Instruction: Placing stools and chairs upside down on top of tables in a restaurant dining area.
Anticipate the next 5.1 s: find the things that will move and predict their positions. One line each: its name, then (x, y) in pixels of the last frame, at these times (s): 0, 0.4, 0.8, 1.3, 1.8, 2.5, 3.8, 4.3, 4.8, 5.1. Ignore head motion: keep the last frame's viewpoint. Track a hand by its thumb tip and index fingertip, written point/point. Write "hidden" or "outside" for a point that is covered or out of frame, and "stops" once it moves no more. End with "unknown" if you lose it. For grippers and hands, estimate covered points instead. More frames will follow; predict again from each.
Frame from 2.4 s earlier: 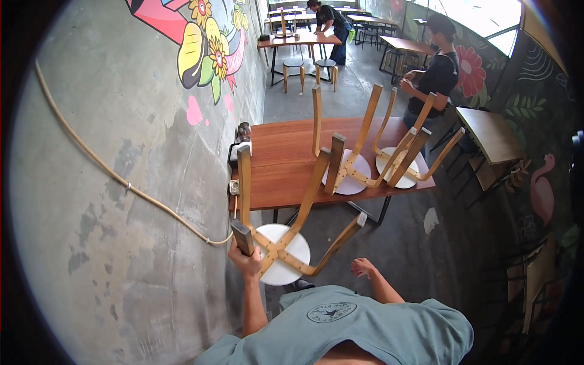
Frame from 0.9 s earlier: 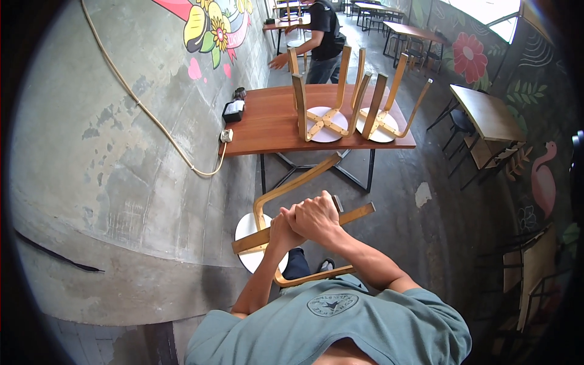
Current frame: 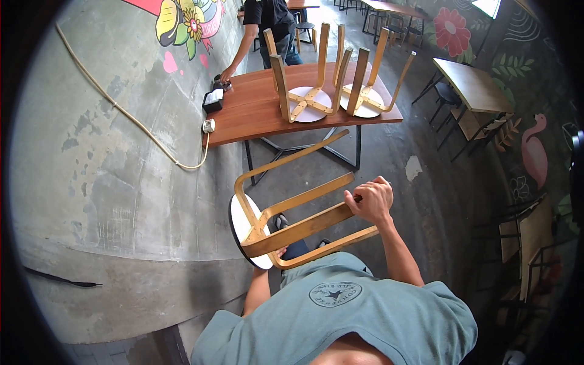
black round stool with wooden legs: (283, 219) (294, 210) (320, 208) (308, 195) (273, 192) (268, 181) stops
black round stool with wooden legs: (308, 91) (308, 91) (308, 91) (308, 91) (308, 91) (308, 91) (296, 103) (278, 160) (278, 177) (279, 175)
left hand: (254, 225)/(266, 227) (253, 229)/(269, 223) (291, 209)/(281, 213) (275, 196)/(272, 206) (253, 194)/(252, 202) (249, 187)/(247, 191) (284, 116)/(277, 115) (252, 151)/(249, 153) (245, 157)/(247, 164) (243, 148)/(243, 147)
right hand: (349, 193)/(358, 199) (379, 177)/(378, 192) (350, 188)/(356, 192) (341, 180)/(345, 185) (300, 185)/(303, 188) (287, 172)/(287, 175) (348, 244)/(344, 248) (304, 175)/(315, 165) (310, 179)/(316, 180) (317, 165)/(322, 168)

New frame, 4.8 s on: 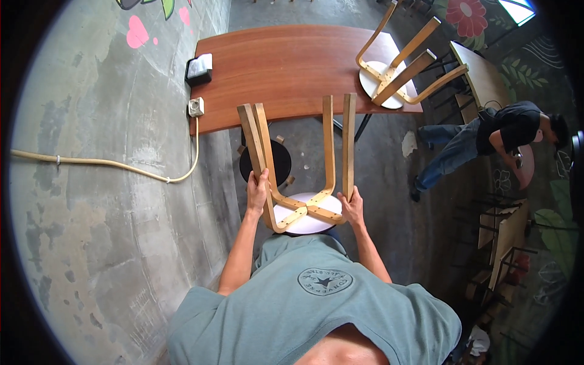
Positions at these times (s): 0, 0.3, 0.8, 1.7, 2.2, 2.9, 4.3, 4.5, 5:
black round stool with wooden legs: (304, 190) (314, 199) (325, 210) (349, 189) (333, 154) (325, 151) stops
black round stool with wooden legs: (392, 77) (392, 77) (392, 77) (392, 77) (392, 77) (392, 77) (398, 140) (397, 159) (424, 203)
left hand: (266, 170)/(266, 175) (269, 168)/(264, 159) (288, 179)/(276, 163) (327, 174)/(327, 190) (306, 150)/(308, 158) (303, 152)/(300, 149) (403, 128)/(400, 113) (395, 129)/(385, 113) (373, 219)/(381, 205)
right hand: (341, 192)/(346, 193) (358, 188)/(361, 189) (365, 196)/(367, 200) (380, 184)/(373, 186) (352, 150)/(351, 150) (366, 166)/(363, 169) (420, 148)/(415, 155) (428, 157)/(424, 162) (456, 187)/(451, 193)

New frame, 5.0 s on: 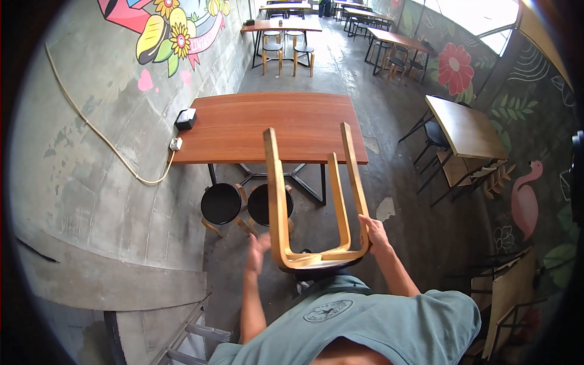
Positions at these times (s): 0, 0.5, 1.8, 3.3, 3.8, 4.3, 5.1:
black round stool with wooden legs: (318, 233) (350, 253) (322, 197) (337, 180) hidden hidden hidden
left hand: (251, 236)/(273, 232) (303, 240)/(321, 244) (301, 203)/(300, 202) (383, 176)/(380, 179) (378, 149)/(377, 153) (381, 126)/(380, 131) (374, 91)/(374, 94)
right hand: (361, 215)/(360, 224) (404, 234)/(387, 240) (340, 203)/(340, 206) (420, 212)/(417, 214) (431, 176)/(429, 179) (419, 123)/(418, 127) (419, 94)/(418, 96)

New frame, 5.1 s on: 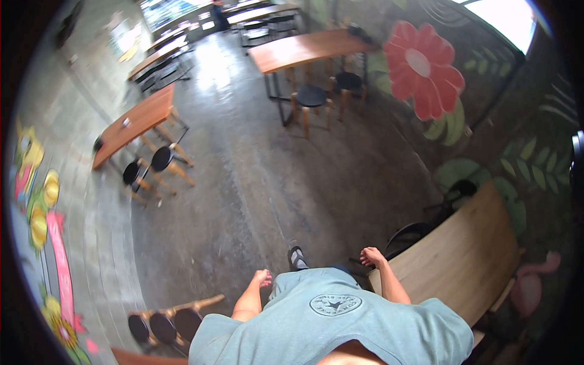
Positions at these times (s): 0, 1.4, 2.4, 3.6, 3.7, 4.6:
black round stool with wooden legs: (348, 86) (348, 86) (348, 86) (379, 85) (385, 81) (387, 47)
left hand: (268, 271)/(270, 274) (335, 143)/(334, 148) (388, 65)/(392, 69) (360, 76)/(365, 80) (364, 71)/(369, 76) (367, 41)/(362, 39)
right hand: (364, 251)/(362, 255) (391, 159)/(390, 164) (367, 91)/(368, 94) (395, 84)/(394, 92) (400, 81)/(399, 88) (414, 43)/(405, 47)

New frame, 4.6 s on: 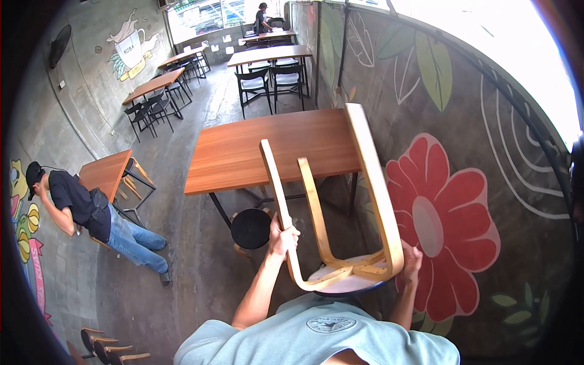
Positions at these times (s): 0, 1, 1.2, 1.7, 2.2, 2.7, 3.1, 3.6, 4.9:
black round stool with wooden legs: (342, 245) (328, 149) (322, 145) (324, 145) (331, 144) (328, 140) stops
black round stool with wooden legs: (251, 229) (251, 229) (251, 229) (251, 229) (251, 229) (251, 229) (251, 229) (254, 231) (275, 255)
left hand: (297, 228)/(289, 218) (306, 147)/(299, 140) (301, 152)/(294, 145) (305, 153)/(301, 151) (316, 152)/(301, 145) (294, 177)/(284, 170) (236, 257)/(230, 258) (237, 232)/(239, 238) (233, 245)/(228, 243)
right hand: (416, 246)/(393, 244) (366, 156)/(360, 158) (357, 156)/(352, 159) (357, 164)/(353, 166) (366, 156)/(360, 160) (362, 175)/(363, 178) (300, 243)/(302, 244) (277, 225)/(276, 229) (357, 248)/(334, 260)

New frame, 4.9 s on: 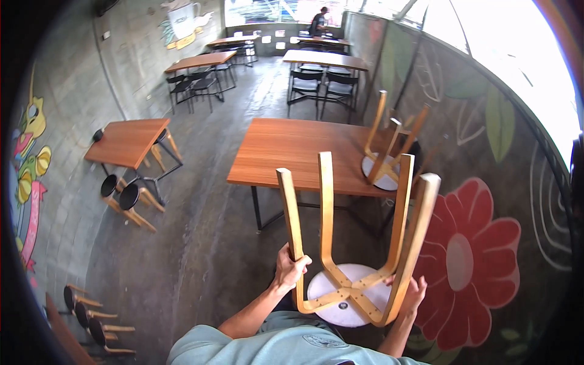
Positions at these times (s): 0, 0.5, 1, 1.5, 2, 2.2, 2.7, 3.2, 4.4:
black round stool with wooden legs: (351, 272) (290, 188) (303, 162) (312, 149) (310, 153) stops
left hand: (308, 256)/(301, 254) (270, 191)/(266, 186) (279, 171)/(275, 173) (289, 158)/(282, 157) (284, 185)/(271, 179) (271, 261)/(271, 266) (280, 279)/(282, 284) (236, 285)/(238, 286) (141, 288)/(146, 290)
right hand: (425, 273)/(402, 281) (365, 168)/(347, 180) (355, 162)/(342, 172) (350, 153)/(341, 163) (346, 191)/(348, 190) (342, 231)/(344, 236) (323, 222)/(327, 226) (271, 225)/(277, 230) (118, 227)/(122, 230)

